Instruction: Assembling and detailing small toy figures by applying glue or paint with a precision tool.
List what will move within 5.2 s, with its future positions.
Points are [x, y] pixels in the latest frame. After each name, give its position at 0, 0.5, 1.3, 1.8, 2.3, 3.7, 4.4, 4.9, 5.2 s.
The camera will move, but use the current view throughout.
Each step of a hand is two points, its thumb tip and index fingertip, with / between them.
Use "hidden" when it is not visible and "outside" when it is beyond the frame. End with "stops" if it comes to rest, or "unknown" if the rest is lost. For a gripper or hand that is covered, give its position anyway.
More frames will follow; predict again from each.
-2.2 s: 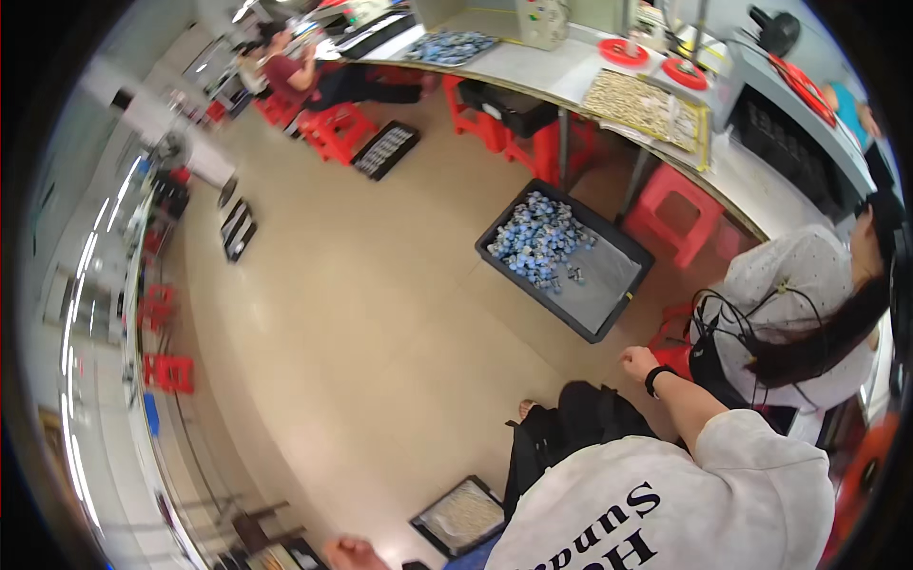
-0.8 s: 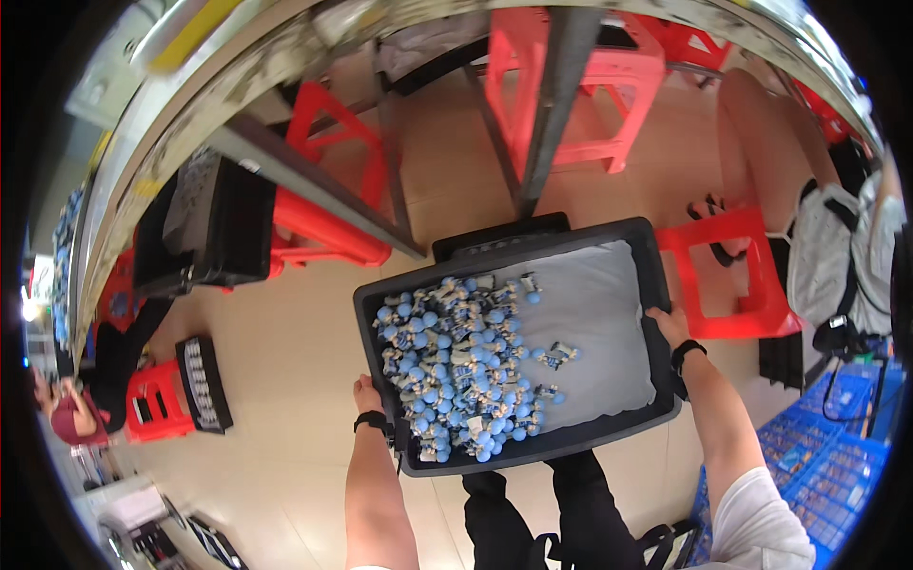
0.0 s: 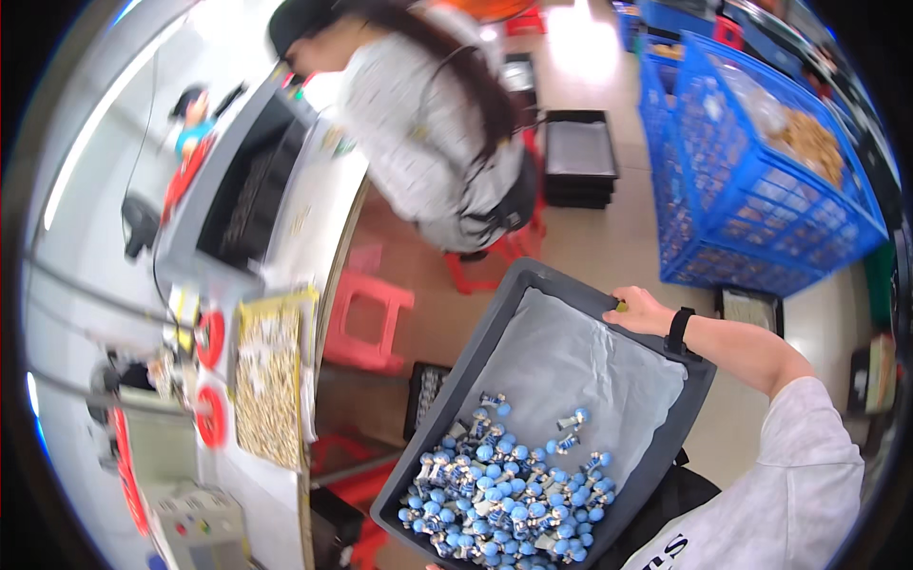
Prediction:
dark tray of blue toy figures: [542, 427] [565, 471] [614, 370] [649, 302] [683, 204] outside outside outside outside
left hand: [428, 564]/[441, 561] [391, 500]/[399, 504] [485, 195]/[494, 211] [585, 109]/[585, 128] [644, 45]/[641, 59] outside outside outside outside
right hand: [607, 318]/[614, 305] [740, 385]/[750, 355] [750, 524]/[757, 518] [738, 533]/[745, 527] [743, 500]/[747, 501] unknown

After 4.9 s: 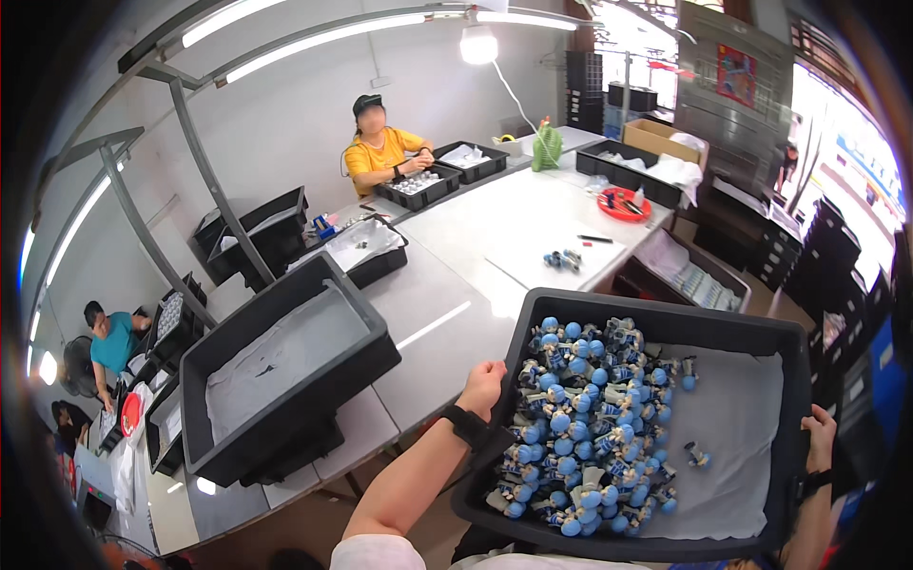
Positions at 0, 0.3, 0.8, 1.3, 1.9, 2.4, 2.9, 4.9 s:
dark tray of blue toy figures: [639, 423] [619, 362] [554, 314] [492, 281] [475, 261] [467, 255] [445, 228] [445, 228]
red plastic stool: [608, 411] [608, 411] [608, 411] [608, 411] [608, 411] [608, 411] [608, 411] outside
left hand: [501, 361]/[507, 369] [494, 312]/[501, 319] [424, 285]/[430, 290] [380, 277]/[385, 281] [373, 265]/[378, 269] [356, 270]/[360, 275] [261, 292]/[263, 298] [300, 518]/[311, 522]
right hand: [806, 422]/[809, 407] [782, 342]/[785, 331] [693, 251]/[694, 245] [582, 198]/[585, 196] [541, 180]/[549, 178] [509, 179]/[516, 163] [427, 180]/[443, 180] outside

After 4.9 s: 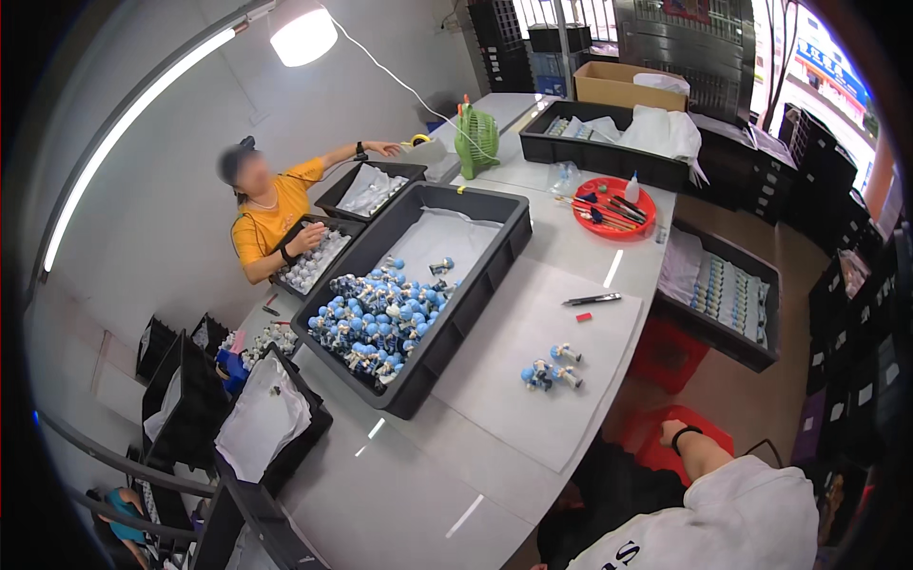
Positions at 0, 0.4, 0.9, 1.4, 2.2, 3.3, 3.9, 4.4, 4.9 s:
red plastic stool: [679, 445] [669, 447] [685, 458] [681, 421] [671, 371] hidden hidden hidden hidden
left hand: [548, 566]/[546, 561] [549, 537]/[546, 535] [557, 520]/[554, 520] [550, 516]/[548, 515] [562, 504]/[558, 501] [575, 401]/[573, 398] [595, 397]/[590, 385] [569, 412]/[562, 404] [556, 420]/[547, 414]
right hand: [661, 440]/[663, 434] [666, 442]/[686, 413] [655, 414]/[675, 394] [630, 400]/[636, 377] [620, 383]/[611, 370] [608, 374]/[595, 384] [617, 246]/[607, 237] [563, 171]/[566, 177] [529, 175]/[528, 179]

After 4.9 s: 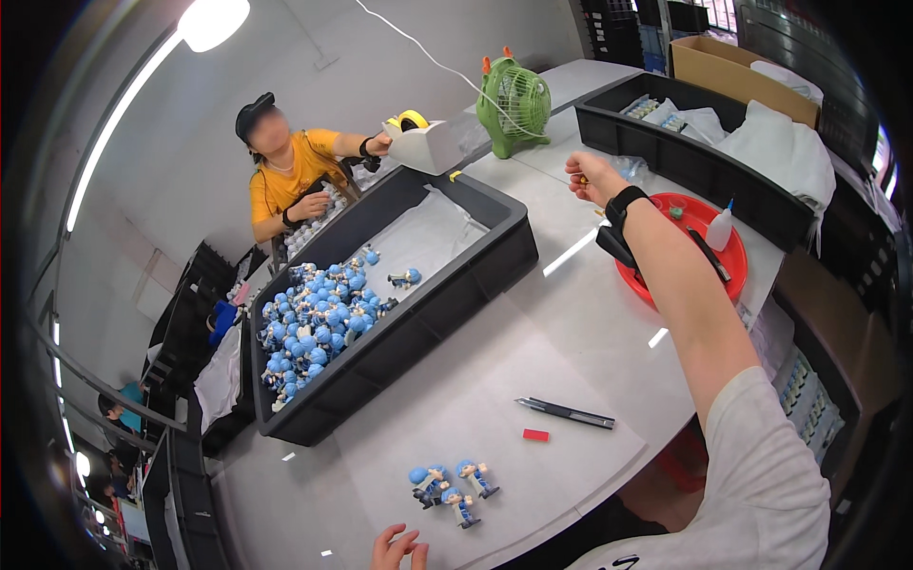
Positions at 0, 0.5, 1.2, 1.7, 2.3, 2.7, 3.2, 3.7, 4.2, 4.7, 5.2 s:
grey tape dispenser with yellow tape: [422, 144] [422, 144] [423, 148] [437, 149] [522, 131] [560, 151] [546, 172] [546, 175] [528, 170] [527, 171] [528, 163]
left hand: [419, 548]/[413, 536] [427, 557]/[419, 545] outside/[394, 568] outside/[393, 565] [412, 569]/[394, 561] stops
right hand: [565, 163]/[565, 170] [556, 200]/[550, 196] [441, 161]/[477, 123] [448, 153]/[476, 132] [538, 105]/[563, 107] [564, 140]/[597, 128] [548, 191]/[588, 169] [555, 187]/[566, 171] [515, 183]/[530, 169] [536, 195]/[530, 173] [493, 185]/[495, 172]

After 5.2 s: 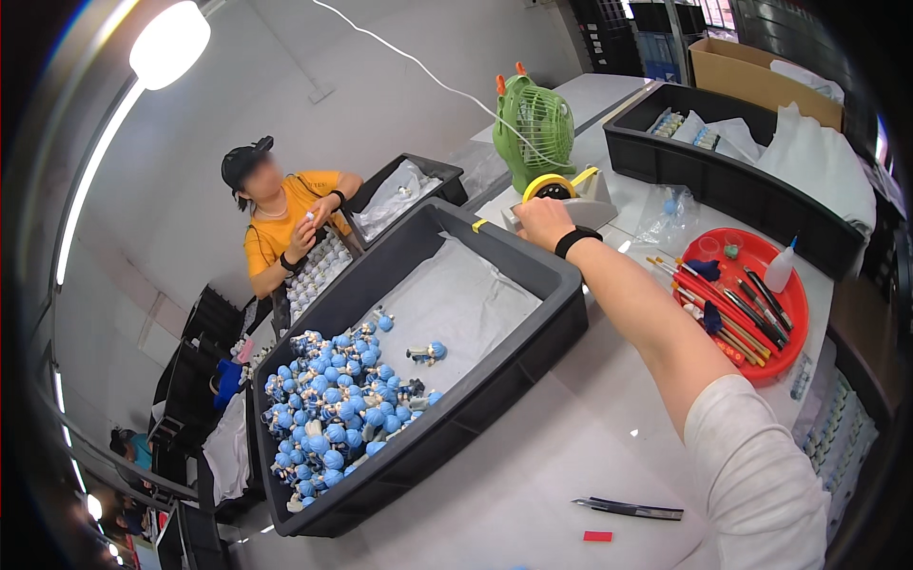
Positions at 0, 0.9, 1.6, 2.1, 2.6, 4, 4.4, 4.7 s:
grey tape dispenser with yellow tape: [562, 204] [567, 221] [551, 236] [539, 231] [548, 228] stops
right hand: [522, 232]/[523, 216] [600, 217]/[613, 172] [585, 257]/[617, 223] [584, 253]/[605, 215] [759, 185]/[757, 178] [809, 260]/[805, 260] [752, 486]/[748, 479] outside

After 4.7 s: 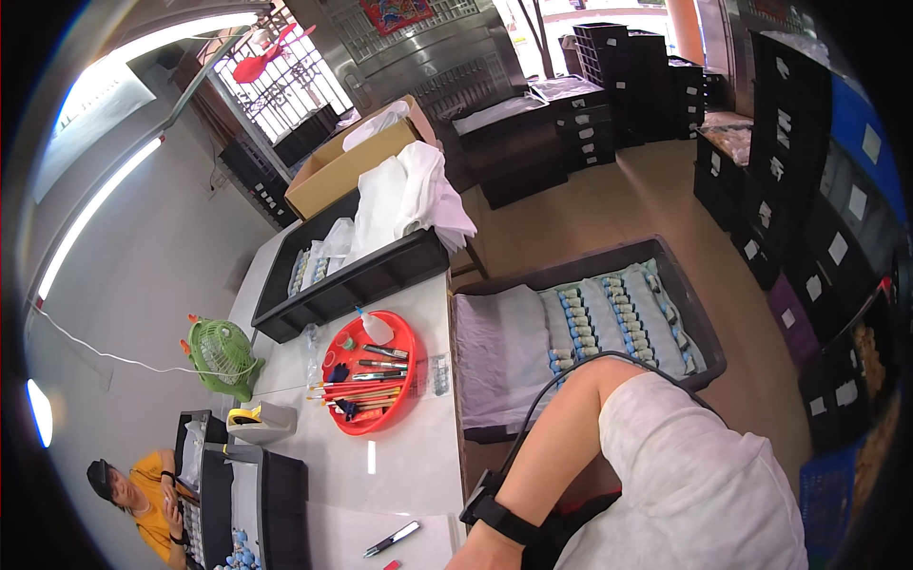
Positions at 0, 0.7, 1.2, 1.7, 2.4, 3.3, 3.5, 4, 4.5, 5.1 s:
right hand: outside [524, 237]/[516, 223] [418, 366]/[420, 388] [209, 562]/[206, 550] unknown

